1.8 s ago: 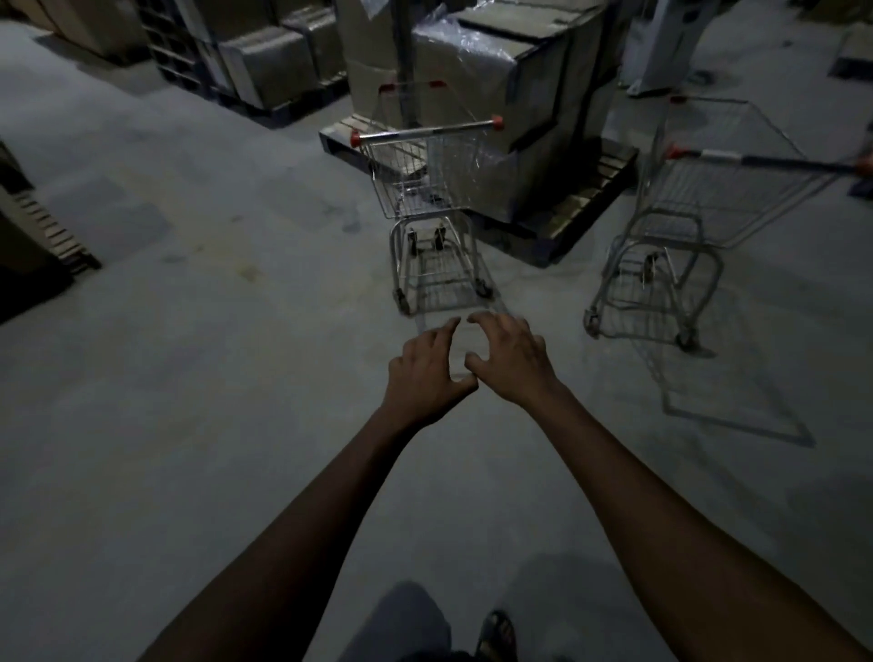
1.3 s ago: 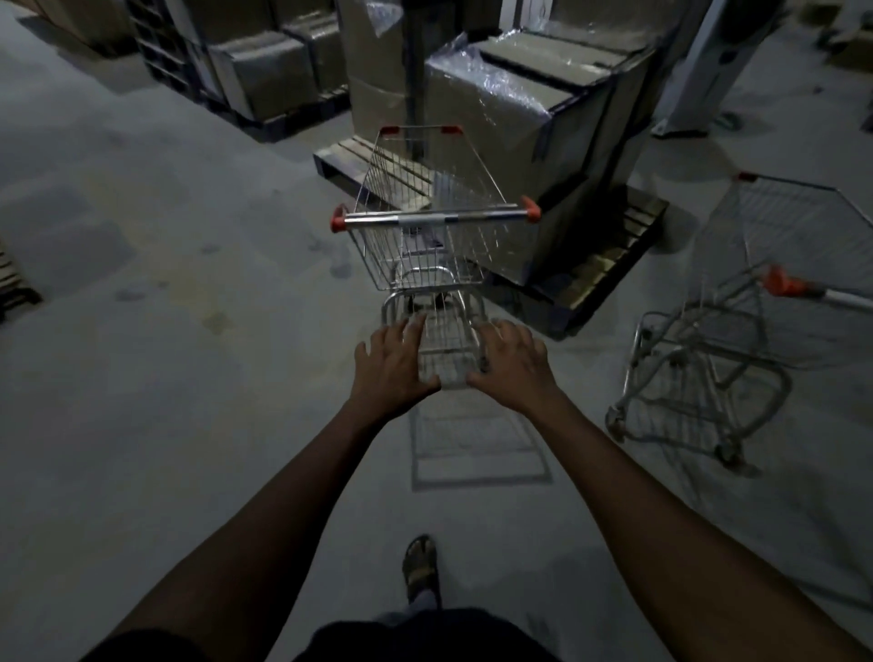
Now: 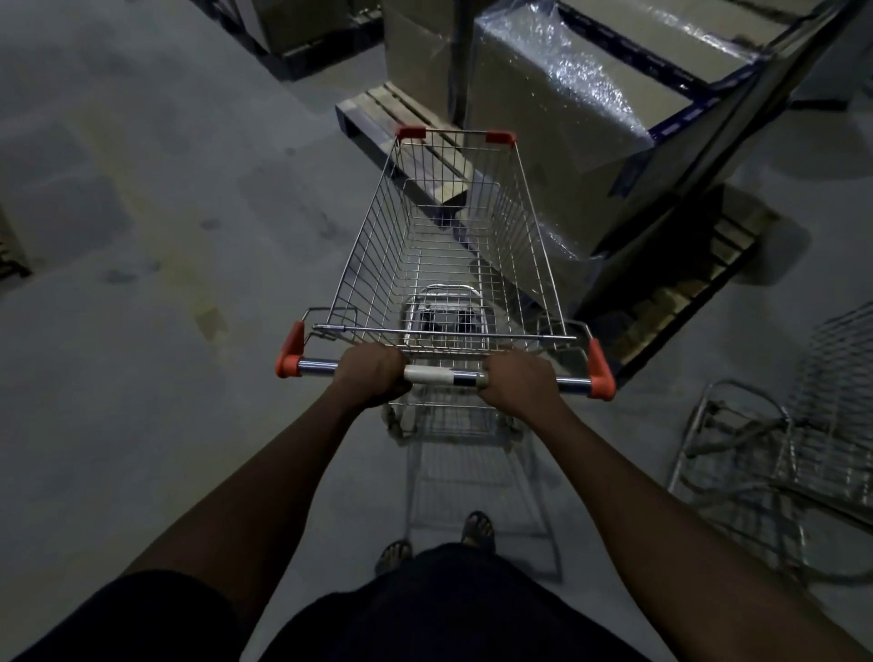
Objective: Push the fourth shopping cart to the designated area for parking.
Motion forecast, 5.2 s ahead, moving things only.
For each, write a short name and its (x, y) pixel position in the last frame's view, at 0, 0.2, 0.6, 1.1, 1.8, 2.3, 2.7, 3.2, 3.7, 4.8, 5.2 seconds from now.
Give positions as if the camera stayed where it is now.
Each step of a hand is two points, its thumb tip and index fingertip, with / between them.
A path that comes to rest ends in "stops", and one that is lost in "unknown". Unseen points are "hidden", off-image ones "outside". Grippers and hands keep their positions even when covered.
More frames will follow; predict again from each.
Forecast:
wire shopping cart with red corners and white handle label: (450, 273) (438, 279) (395, 313) (314, 411) (116, 661) outside outside outside hidden hidden hidden
left hand: (407, 380)/(395, 369) (402, 388)/(390, 375) (363, 425)/(351, 416) (285, 524)/(267, 511) outside outside outside outside outside unknown
right hand: (479, 387)/(490, 378) (477, 395)/(486, 386) (447, 439)/(458, 426) (372, 543)/(390, 523) outside outside outside outside unknown

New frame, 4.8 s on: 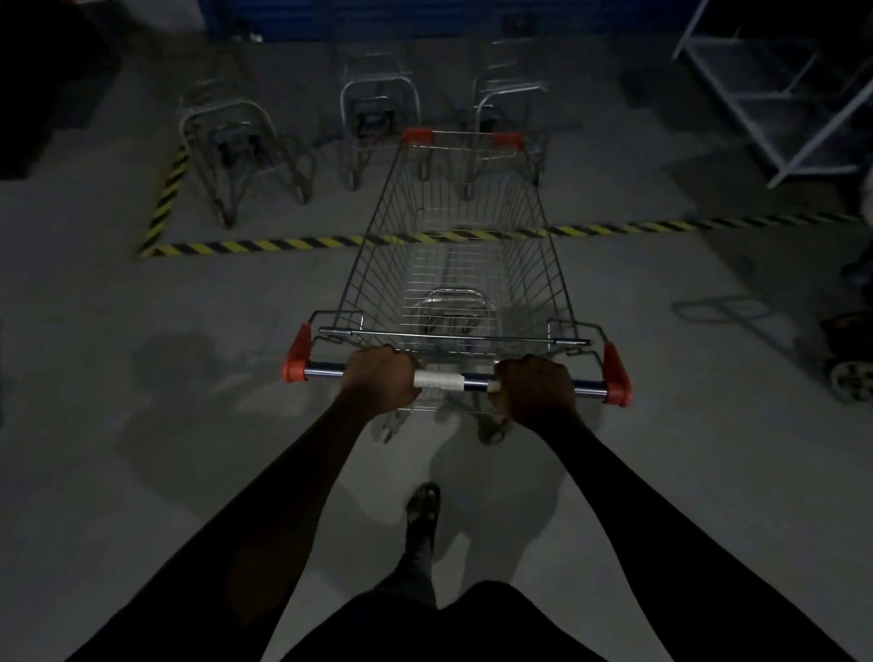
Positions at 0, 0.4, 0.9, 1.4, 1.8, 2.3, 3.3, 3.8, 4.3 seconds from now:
wire shopping cart with red corners and white handle label: (457, 276) (522, 195) (603, 107) (650, 49) (669, 10) outside outside outside outside
left hand: (417, 381)/(405, 373) (475, 297)/(464, 287) (548, 204)/(537, 196) (580, 143)/(576, 137) (615, 89)/(606, 90) (662, 54)/(653, 55) (698, 13)/(693, 4) outside outside
right hand: (503, 399)/(520, 387) (554, 306)/(565, 309) (611, 210)/(622, 208) (643, 153)/(656, 148) (666, 109)/(677, 103) (719, 54)/(723, 57) outside outside outside

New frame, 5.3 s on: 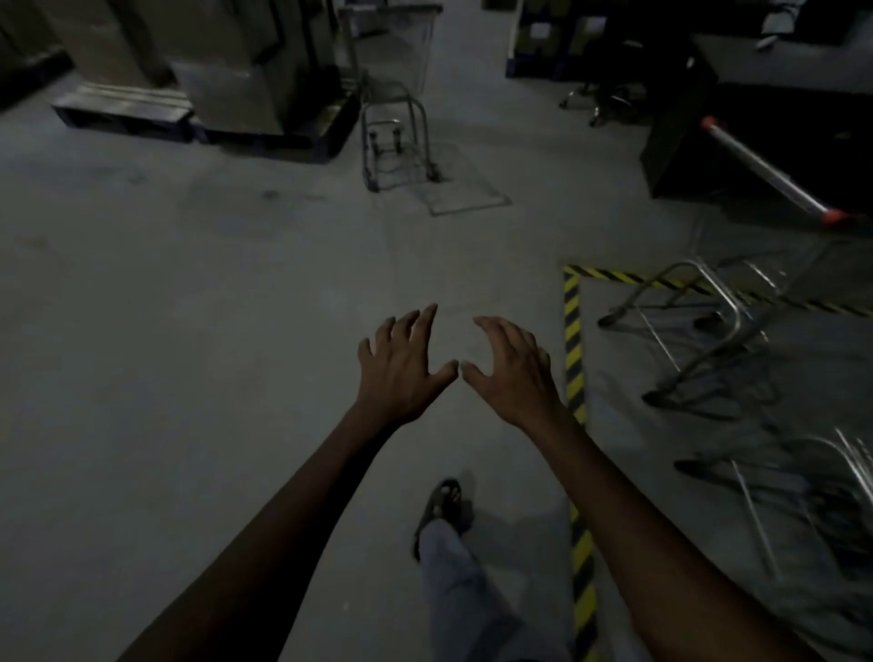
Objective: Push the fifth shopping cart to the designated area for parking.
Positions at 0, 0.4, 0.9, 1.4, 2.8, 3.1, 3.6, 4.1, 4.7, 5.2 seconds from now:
wire shopping cart with one red front corner: (393, 85) (393, 85) (393, 85) (393, 85) (382, 78) (384, 81) (395, 87) (414, 95) (442, 114) (456, 148)
left hand: (456, 361)/(428, 303) (384, 154)/(364, 126) (360, 46)/(347, 14) outside (382, 17)/(377, 19) (383, 21)/(379, 24) (381, 26)/(376, 28) (368, 32)/(364, 33) (354, 48)/(353, 45) (332, 70)/(334, 61)
right hand: (459, 360)/(477, 317) (395, 161)/(406, 135) (371, 48)/(381, 26) outside (405, 16)/(408, 18) (406, 19)/(409, 20) (404, 23)/(407, 25) (389, 35)/(396, 37) (371, 50)/(378, 54) (342, 69)/(350, 75)

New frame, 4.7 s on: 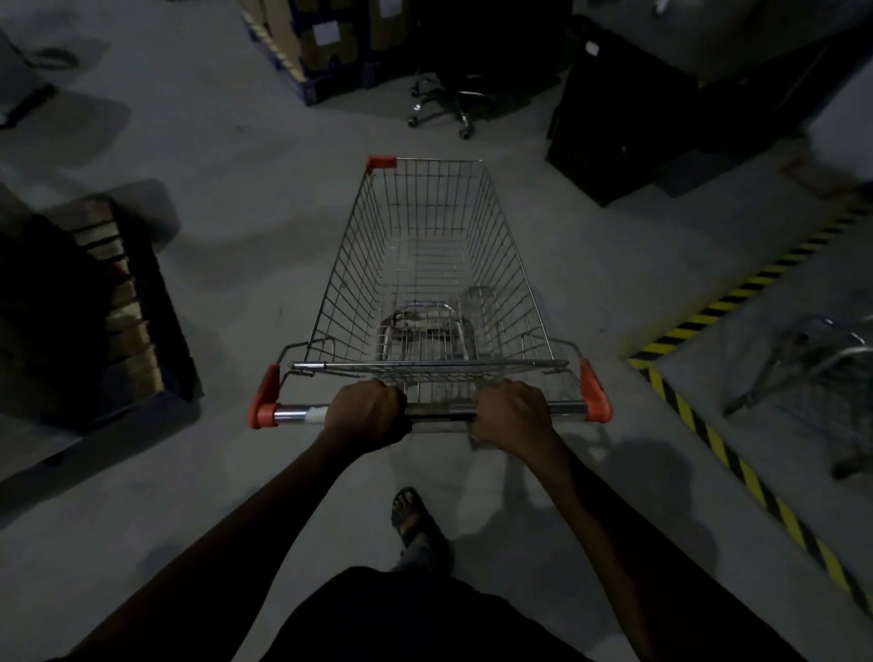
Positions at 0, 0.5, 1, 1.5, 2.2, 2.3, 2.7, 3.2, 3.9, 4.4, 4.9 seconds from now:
wire shopping cart with one red front corner: (427, 293) (532, 374) (640, 513) outside outside outside hidden hidden hidden hidden hidden
left hand: (405, 427)/(387, 415) (447, 563)/(432, 536) outside/(496, 655) outside outside outside outside unknown
right hand: (477, 423)/(485, 412) (536, 591)/(547, 575) outside outside outside outside unknown

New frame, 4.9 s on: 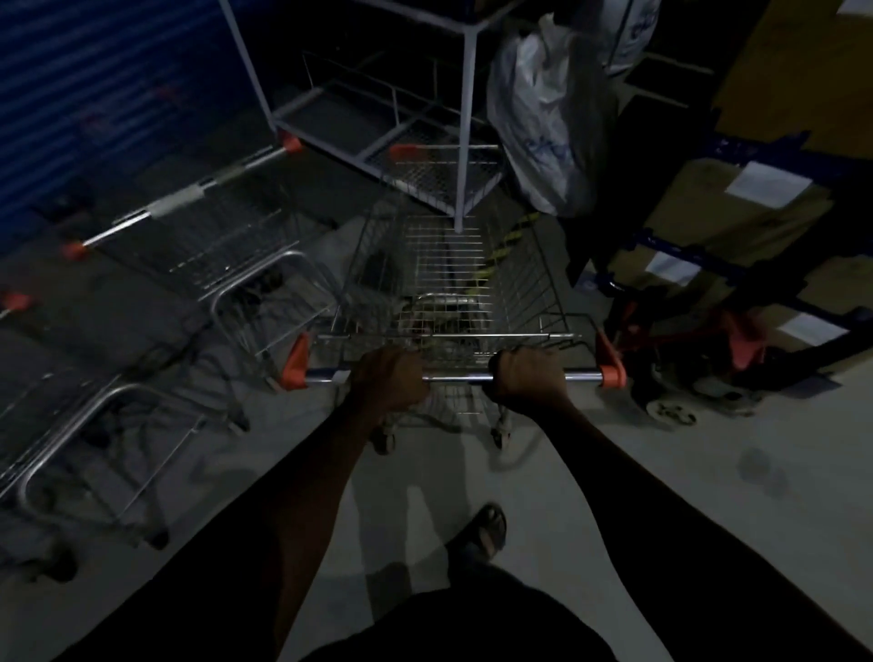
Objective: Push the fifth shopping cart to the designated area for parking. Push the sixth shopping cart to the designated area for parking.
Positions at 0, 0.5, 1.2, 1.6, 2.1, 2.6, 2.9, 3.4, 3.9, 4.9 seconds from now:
wire shopping cart with one red front corner: (447, 280) (438, 140) (397, 28) (384, 4) outside outside outside hidden hidden hidden
left hand: (428, 386)/(420, 374) (440, 241)/(428, 242) (407, 127)/(397, 127) (398, 99)/(388, 100) (395, 88)/(380, 76) (262, 110)/(203, 97) (129, 258)/(21, 273) outside outside unknown
right hand: (493, 383)/(512, 379) (497, 227)/(504, 222) (445, 103)/(451, 113) (433, 83)/(438, 84) (414, 82)/(411, 73) (266, 106)/(238, 99) (129, 232)/(79, 234) outside outside unknown

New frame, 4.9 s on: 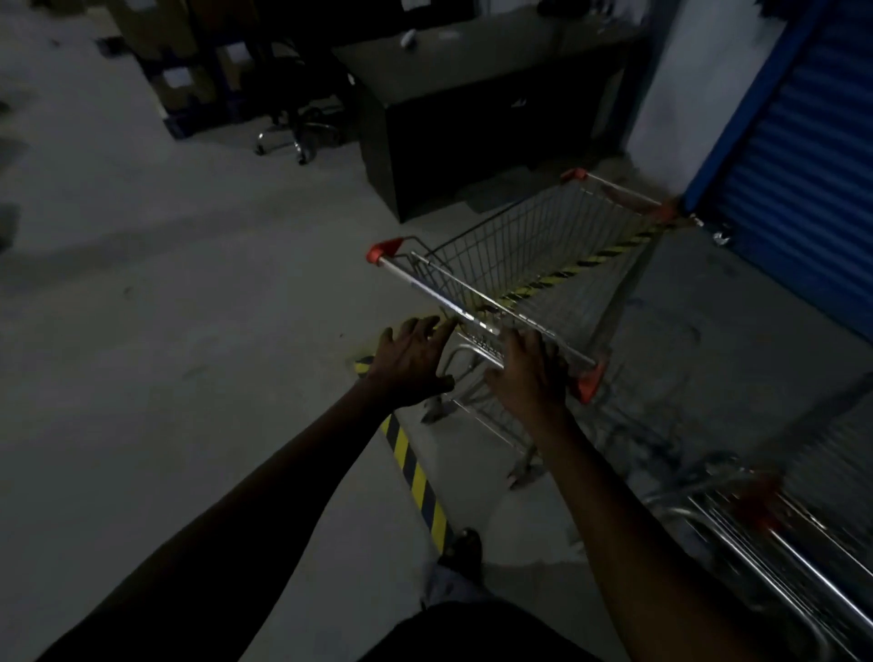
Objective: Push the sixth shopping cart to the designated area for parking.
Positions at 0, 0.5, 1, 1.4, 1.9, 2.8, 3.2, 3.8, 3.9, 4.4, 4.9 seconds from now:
wire shopping cart with red corners and blue handle label: (525, 293) (525, 265) (522, 248) (517, 245) (572, 229) (645, 191) (628, 191) (561, 214) (551, 222) (502, 235) (492, 252)
left hand: (452, 375)/(451, 309) (444, 309)/(447, 298) (444, 303)/(442, 297) (446, 303)/(447, 294) (488, 278)/(485, 269) (552, 232)/(550, 223) (542, 228)/(534, 223) (469, 257)/(467, 245) (452, 263)/(451, 250) (411, 285)/(410, 267) (406, 286)/(406, 280)
right hand: (490, 374)/(504, 338) (482, 338)/(494, 336) (485, 339)/(501, 343) (492, 333)/(505, 338) (532, 304)/(547, 313) (597, 256)/(615, 264) (577, 256)/(595, 266) (502, 283)/(521, 295) (490, 288)/(508, 300) (441, 305)/(464, 324) (427, 325)/(447, 337)

